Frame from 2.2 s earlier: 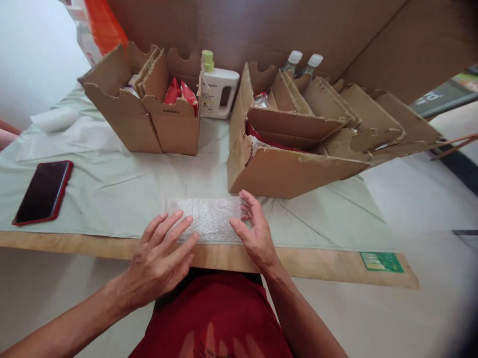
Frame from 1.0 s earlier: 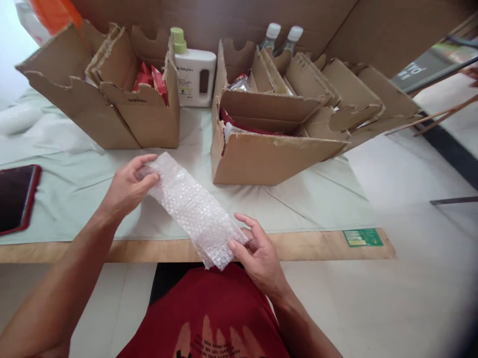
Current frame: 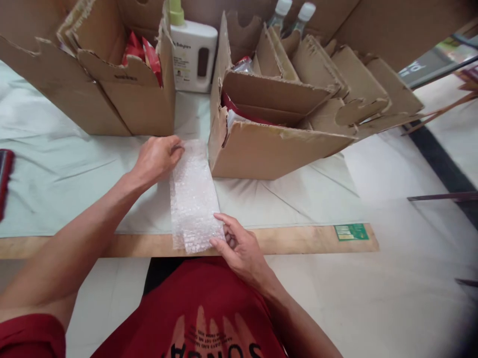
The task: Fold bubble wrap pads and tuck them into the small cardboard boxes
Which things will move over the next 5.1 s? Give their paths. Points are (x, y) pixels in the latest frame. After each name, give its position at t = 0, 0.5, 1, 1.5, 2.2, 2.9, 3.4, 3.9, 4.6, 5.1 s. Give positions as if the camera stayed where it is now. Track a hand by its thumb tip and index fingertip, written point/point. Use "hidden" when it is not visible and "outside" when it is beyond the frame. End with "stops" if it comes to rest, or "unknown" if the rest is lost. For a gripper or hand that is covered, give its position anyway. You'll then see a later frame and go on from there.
bubble wrap pad: (193, 195) (194, 195) (192, 192) (192, 189) (191, 200) (189, 202) (191, 207) (181, 214) (264, 235) (331, 89)
left hand: (179, 150)/(181, 151) (185, 199)/(192, 196) (177, 222)/(184, 191) (180, 209)/(181, 188) (181, 213)/(186, 202) (184, 215)/(192, 209) (180, 213)/(185, 202) (176, 220)/(173, 192) (236, 193)/(255, 178) (275, 146)/(273, 139)
right hand: (212, 240)/(209, 218) (230, 238)/(205, 229) (211, 216)/(202, 218) (214, 223)/(203, 213) (208, 216)/(204, 206) (207, 216)/(202, 209) (201, 211)/(194, 204) (197, 222)/(192, 215) (292, 232)/(287, 233) (362, 94)/(356, 95)

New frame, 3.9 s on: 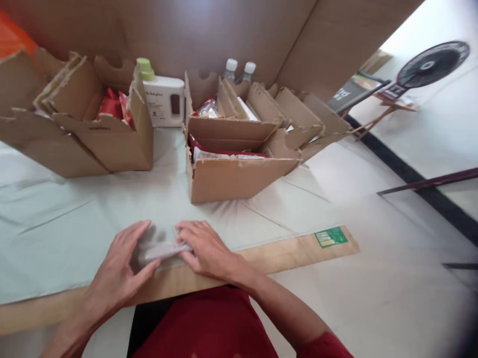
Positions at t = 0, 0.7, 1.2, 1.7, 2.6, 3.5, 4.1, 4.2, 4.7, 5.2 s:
bubble wrap pad: (162, 247) (241, 257) (268, 127) (250, 138) (229, 151) (219, 178) (215, 110) (274, 125) (164, 178) (184, 165)
cardboard box with white and maroon pouch: (235, 164) (235, 164) (242, 162) (237, 158) (235, 167) (227, 199) (222, 140) (294, 151) (156, 201) (178, 186)
left hand: (156, 254)/(151, 225) (207, 221)/(220, 205) (236, 173)/(234, 167) (236, 169)/(232, 167) (199, 196)/(173, 161) unknown
right hand: (180, 253)/(174, 246) (264, 250)/(261, 252) (290, 130)/(286, 130) unknown

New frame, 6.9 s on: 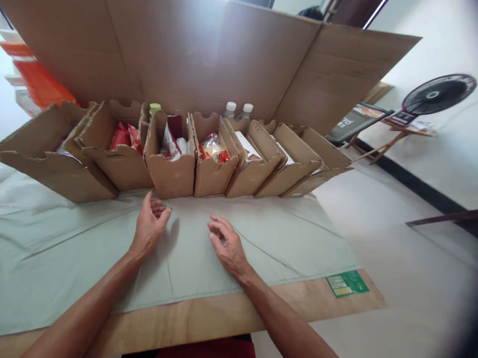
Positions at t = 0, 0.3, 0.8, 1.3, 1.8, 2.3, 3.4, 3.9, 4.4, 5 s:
cardboard box with red snack bags: (122, 149) (122, 149) (122, 149) (117, 150) (154, 226) (166, 221) (210, 195) (194, 201) stops
bubble wrap pad: (22, 192) (22, 192) (22, 192) (22, 192) (22, 192) (22, 192) (22, 192) (22, 192) outside (164, 302)
left hand: (169, 205)/(155, 190) (175, 230)/(176, 216) (124, 258)/(135, 249) (92, 261)/(95, 246) (79, 275)/(74, 254) (136, 264)/(116, 234) (170, 242)/(158, 214) (26, 204)/(23, 187) outside (90, 298)/(143, 268)
right hand: (212, 233)/(205, 227) (208, 249)/(200, 246) (134, 347)/outside (119, 158)/(123, 166) (231, 226)/(218, 211) (200, 264)/(212, 230) (228, 228)/(233, 226) unknown

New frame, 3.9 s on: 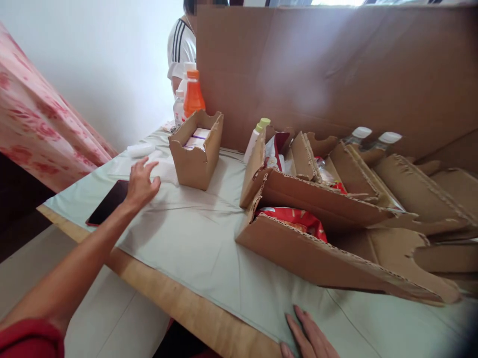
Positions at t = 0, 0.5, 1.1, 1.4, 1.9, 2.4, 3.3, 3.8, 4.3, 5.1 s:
bubble wrap pad: (163, 171) (136, 192) (251, 329) (273, 333) (283, 323) (291, 326) outside (263, 325) (258, 319) (258, 318)
left hand: (161, 179)/(162, 167) (124, 201)/(136, 197) (192, 278)/(221, 273) (242, 306)/(228, 258) (254, 298)/(259, 285) (247, 293)/(247, 278) (261, 286)/(272, 275) outside/(255, 348) (242, 350)/(248, 314) (244, 342)/(254, 324)

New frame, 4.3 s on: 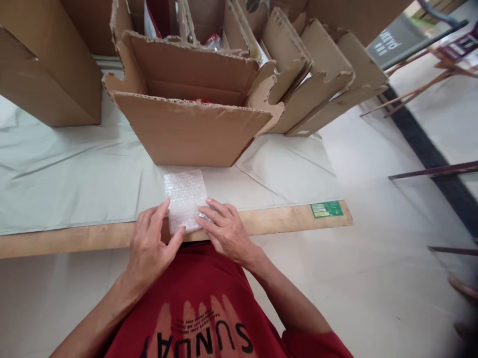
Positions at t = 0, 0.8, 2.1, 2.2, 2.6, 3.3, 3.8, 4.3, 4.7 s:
cardboard box with red snack bags: (192, 107) (192, 107) (192, 107) (192, 107) (192, 107) (194, 101) (196, 122) (144, 166) (191, 160)
bubble wrap pad: (186, 202) (186, 201) (178, 229) (182, 228) (273, 155) (248, 127) (238, 116) (211, 155) (236, 160)
left hand: (179, 225)/(173, 202) (179, 220)/(181, 206) (175, 229)/(181, 219) (179, 229)/(186, 217) (165, 183)/(141, 135) (162, 130)/(178, 117) (161, 144)/(145, 120) (135, 203)/(114, 177) (149, 180)/(131, 156)
right hand: (207, 226)/(196, 221) (202, 217)/(195, 212) (197, 252)/(197, 215) (203, 250)/(197, 215) (304, 159)/(290, 147) (227, 113)/(225, 121) (246, 149)/(249, 133) (225, 191)/(228, 170) (232, 207)/(251, 175)

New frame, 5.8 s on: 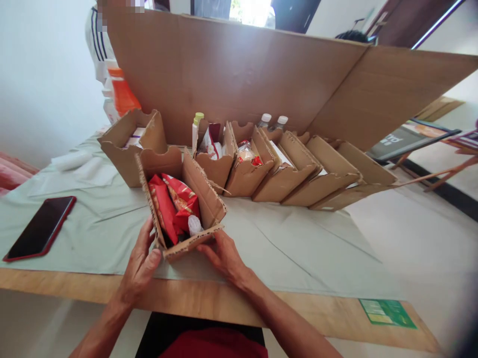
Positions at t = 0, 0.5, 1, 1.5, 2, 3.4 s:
cardboard box with red snack bags: (178, 202) (178, 186) (171, 157) stops
bubble wrap pad: (194, 226) (189, 204) hidden hidden hidden hidden
cardboard box with white and purple packs: (134, 142) (134, 142) (134, 142) (134, 142) (134, 142) (154, 224)
left hand: (160, 249)/(162, 221) (170, 226)/(164, 215) (161, 186)/(159, 186) (173, 212)/(174, 208) (171, 214)/(174, 210) (119, 268)/(115, 244)
right hand: (200, 245)/(201, 236) (204, 225)/(198, 212) (201, 232)/(196, 212) (209, 216)/(202, 204) (197, 194)/(190, 192) (201, 258)/(204, 242)

